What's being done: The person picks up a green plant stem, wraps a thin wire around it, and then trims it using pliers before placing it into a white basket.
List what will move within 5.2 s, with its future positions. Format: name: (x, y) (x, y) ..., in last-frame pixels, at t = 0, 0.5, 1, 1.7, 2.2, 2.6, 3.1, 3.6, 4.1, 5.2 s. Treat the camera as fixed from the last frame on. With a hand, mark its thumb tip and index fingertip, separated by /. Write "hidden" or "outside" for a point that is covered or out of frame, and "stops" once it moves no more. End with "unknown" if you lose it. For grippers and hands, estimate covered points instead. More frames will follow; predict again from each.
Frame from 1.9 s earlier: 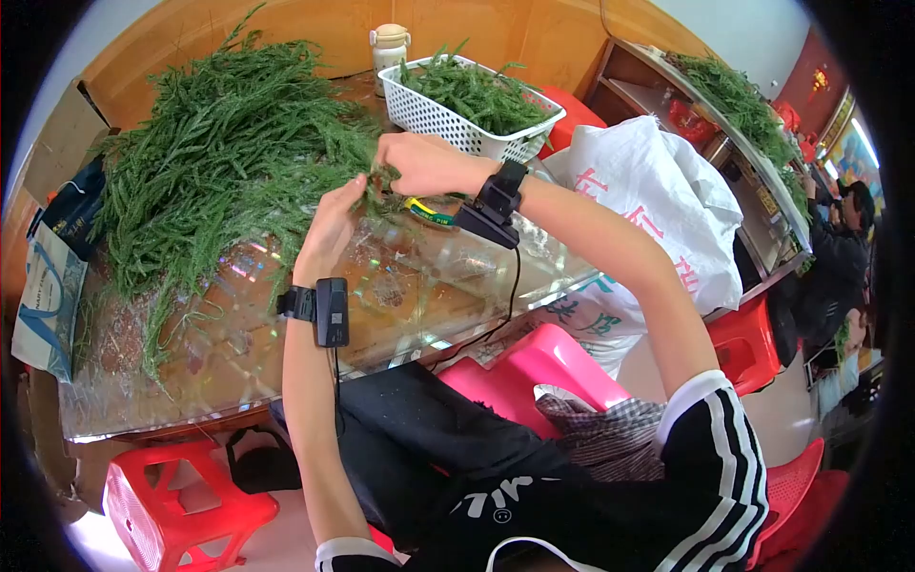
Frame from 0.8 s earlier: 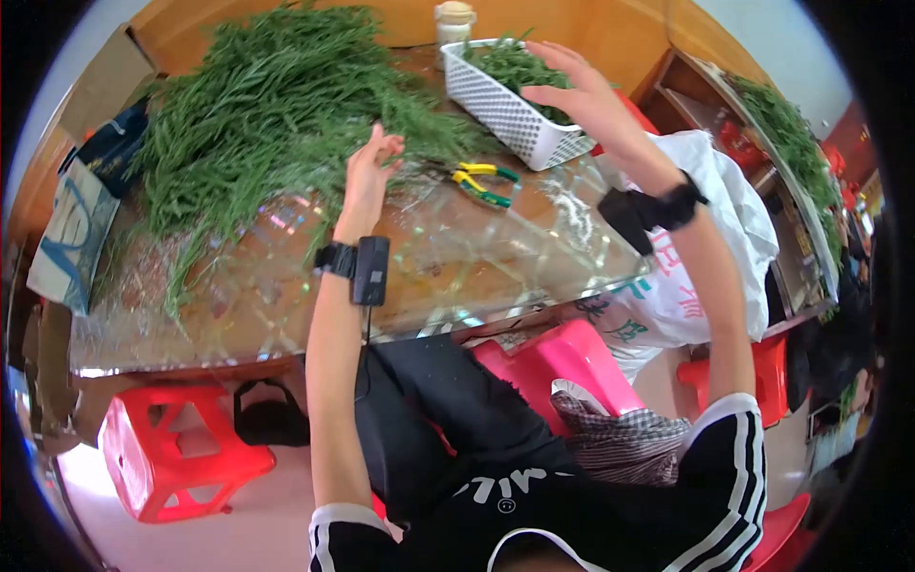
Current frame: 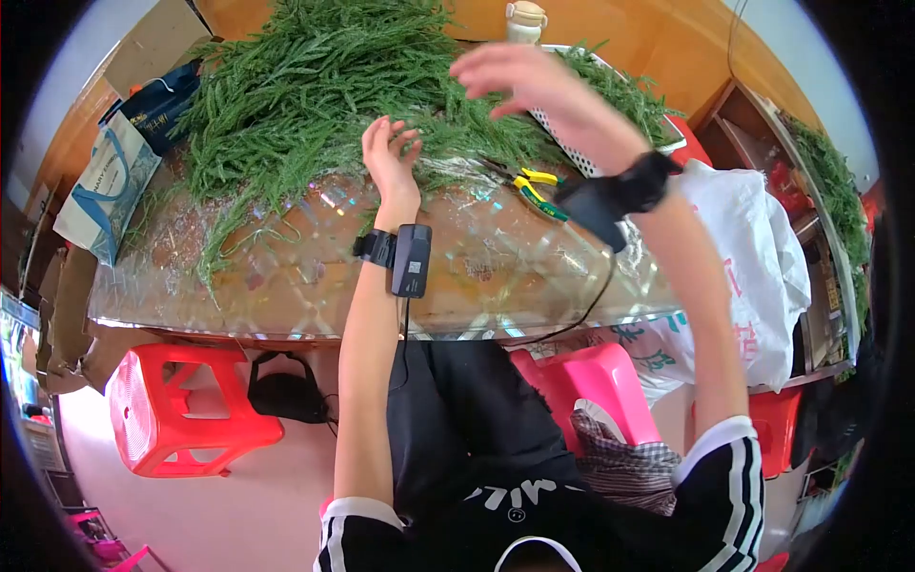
long feathery green stem: hidden (487, 123) (487, 123) (487, 123) (487, 123) (513, 123) (501, 118) (486, 114) (483, 122) (483, 122)
left hand: (385, 120)/(392, 117) (380, 123)/(390, 115) (384, 125)/(400, 119) (393, 120)/(413, 117) (393, 121)/(415, 118) unknown
right hand: (469, 78)/(451, 78) (514, 138)/(506, 130) (538, 155)/(537, 151) (546, 160)/(544, 148) (547, 157)/(546, 152) (554, 137)/(557, 132) (541, 124)/(545, 120) (505, 139)/(509, 135) (513, 148)/(520, 138) (501, 151)/(494, 142)

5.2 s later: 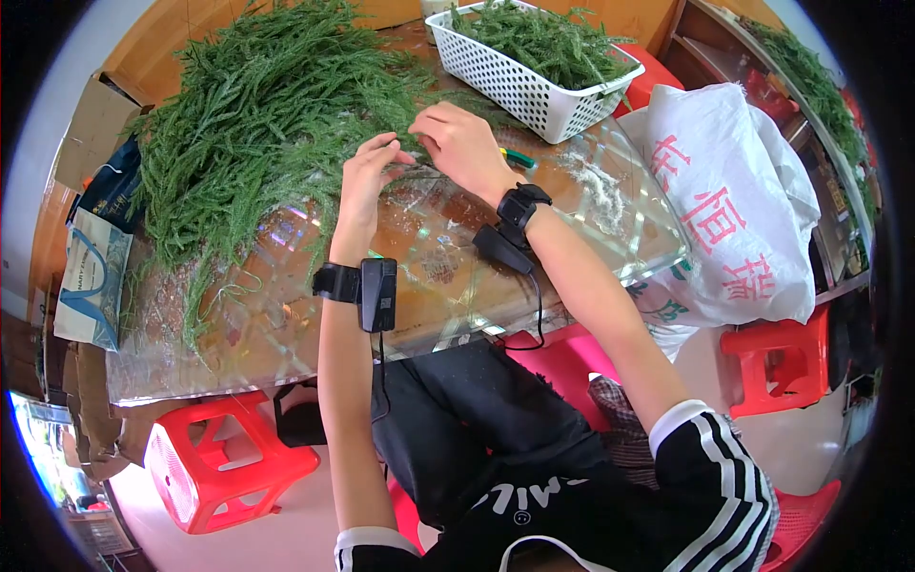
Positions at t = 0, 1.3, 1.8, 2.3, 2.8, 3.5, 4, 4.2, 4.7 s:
thin dark wire: (407, 137) (405, 138) (408, 143) (413, 146) (415, 147) (395, 138) (390, 136) (377, 133) (372, 132)
left hand: (390, 142)/(405, 160) (429, 162)/(428, 159) (433, 165)/(428, 157) (439, 170)/(431, 162) (435, 169)/(431, 162) (399, 146)/(413, 154) (393, 143)/(416, 147) (386, 137)/(409, 131) (384, 131)/(385, 105)
right hand: (428, 138)/(416, 130) (414, 134)/(404, 104) (412, 142)/(407, 123) (417, 151)/(407, 150) (415, 157)/(408, 161) (405, 141)/(401, 140) (406, 138)/(400, 135) (404, 141)/(398, 139) (400, 148)/(397, 150)

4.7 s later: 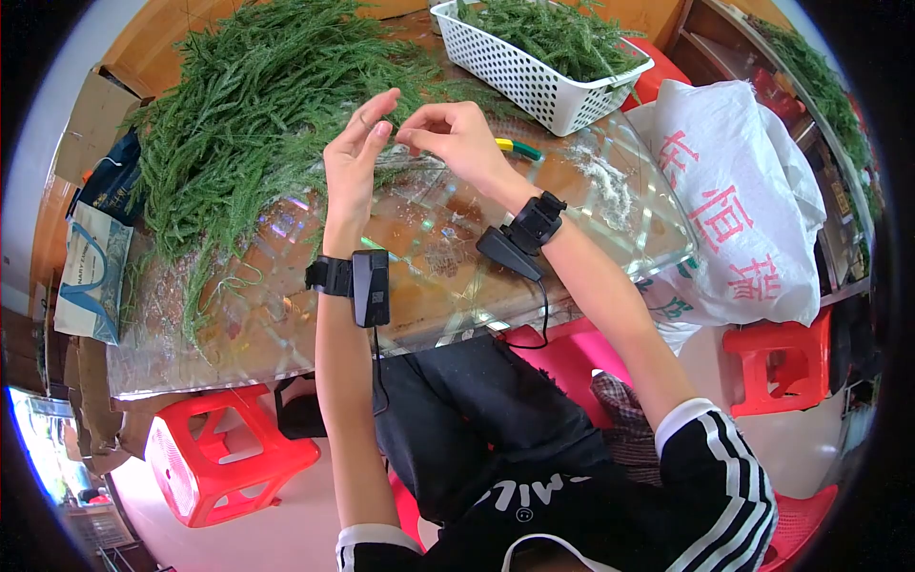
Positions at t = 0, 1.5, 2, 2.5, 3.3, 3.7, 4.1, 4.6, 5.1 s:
thin dark wire: (375, 122) (373, 122) hidden hidden hidden (414, 136) (398, 128) (389, 123) (378, 144)
left hand: (387, 121)/(389, 94) (336, 110)/(364, 94) (388, 123)/(410, 119) (418, 136)/(425, 126) (420, 152)/(422, 132) (409, 143)/(409, 131) (390, 131)/(385, 115) (381, 117)/(376, 101) (410, 141)/(426, 117)
right hand: (404, 138)/(401, 140) (407, 127)/(405, 127) (430, 106)/(422, 97) (416, 120)/(405, 116) (410, 135)/(403, 126) (419, 132)/(408, 123) (422, 135)/(413, 128) (421, 122)/(414, 119) (408, 142)/(394, 140)

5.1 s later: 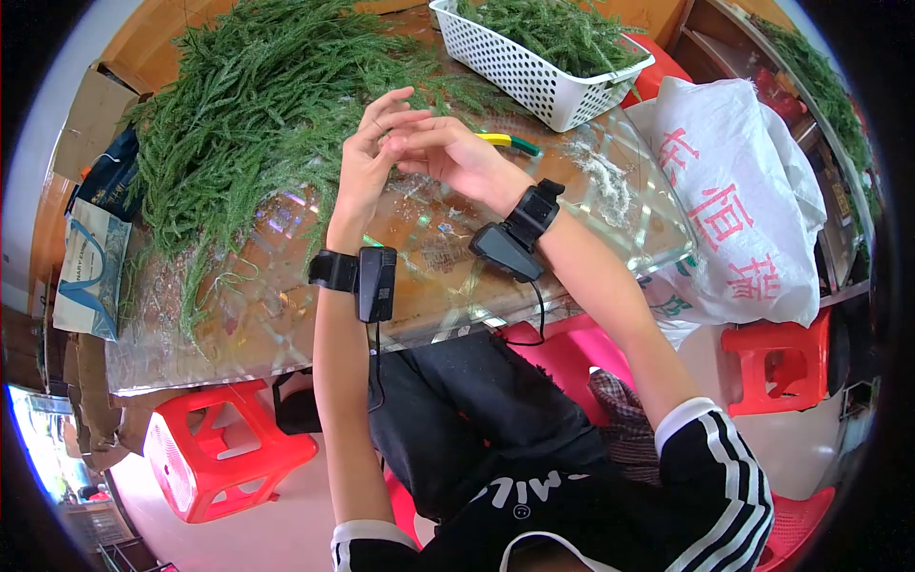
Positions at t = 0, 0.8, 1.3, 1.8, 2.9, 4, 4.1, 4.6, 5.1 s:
left hand: (407, 136)/(422, 112) (362, 129)/(417, 138) (325, 118)/(383, 157) (330, 110)/(397, 128) (380, 112)/(416, 113) (387, 109)/(432, 116) stops
right hand: (404, 137)/(391, 135) (389, 150)/(376, 144) (379, 167)/(373, 156) (385, 149)/(385, 154) (394, 169)/(404, 141) (400, 163)/(404, 153) stops

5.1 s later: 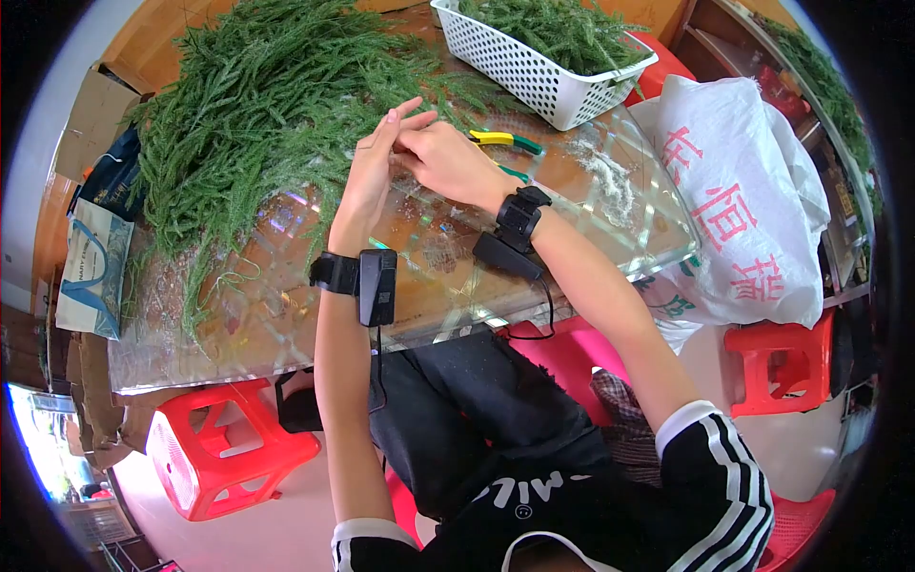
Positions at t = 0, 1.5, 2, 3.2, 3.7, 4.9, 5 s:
long feathery green stem: hidden hidden (399, 100) (390, 110) (314, 135) (356, 114) (361, 117)
left hand: (390, 108)/(429, 113) (404, 124)/(407, 119) (377, 130)/(366, 132) (326, 109)/(372, 109) (282, 134)/(283, 129) (321, 125)/(300, 88) (317, 136)/(319, 83)
right hand: (400, 158)/(399, 150) (412, 133)/(416, 137) (429, 102)/(445, 89) (467, 115)/(462, 120) (417, 92)/(380, 120) (488, 54)/(426, 53) (477, 65)/(432, 49)

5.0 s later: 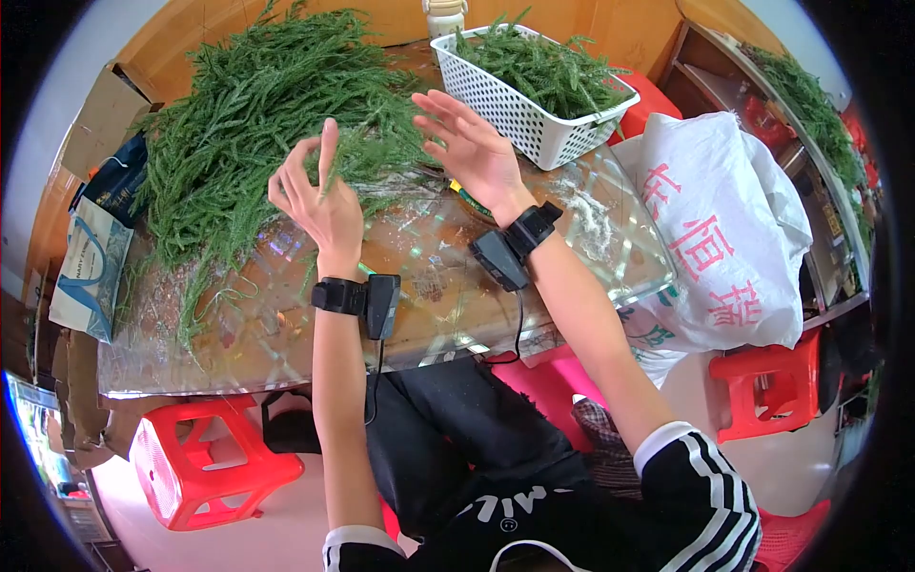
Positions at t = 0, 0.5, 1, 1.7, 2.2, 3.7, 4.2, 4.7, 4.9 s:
long feathery green stem: (363, 154) (373, 152) (334, 158) (361, 150) (395, 111) (391, 185) (404, 151) (407, 146) (403, 160)
left hand: (322, 169)/(328, 121) (332, 158)/(344, 123) (283, 164)/(274, 165) (329, 149)/(330, 147) (299, 147)/(326, 148) (380, 167)/(386, 166) (405, 174)/(394, 160) (419, 181)/(413, 177) (400, 165)/(394, 153)
right hand: (468, 112)/(429, 94) (450, 130)/(426, 110) (423, 143)/(409, 137) (424, 137)/(418, 133) (474, 108)/(467, 106) (407, 166)/(403, 160) (419, 148)/(430, 133) (432, 134)/(442, 131) (419, 149)/(429, 146)

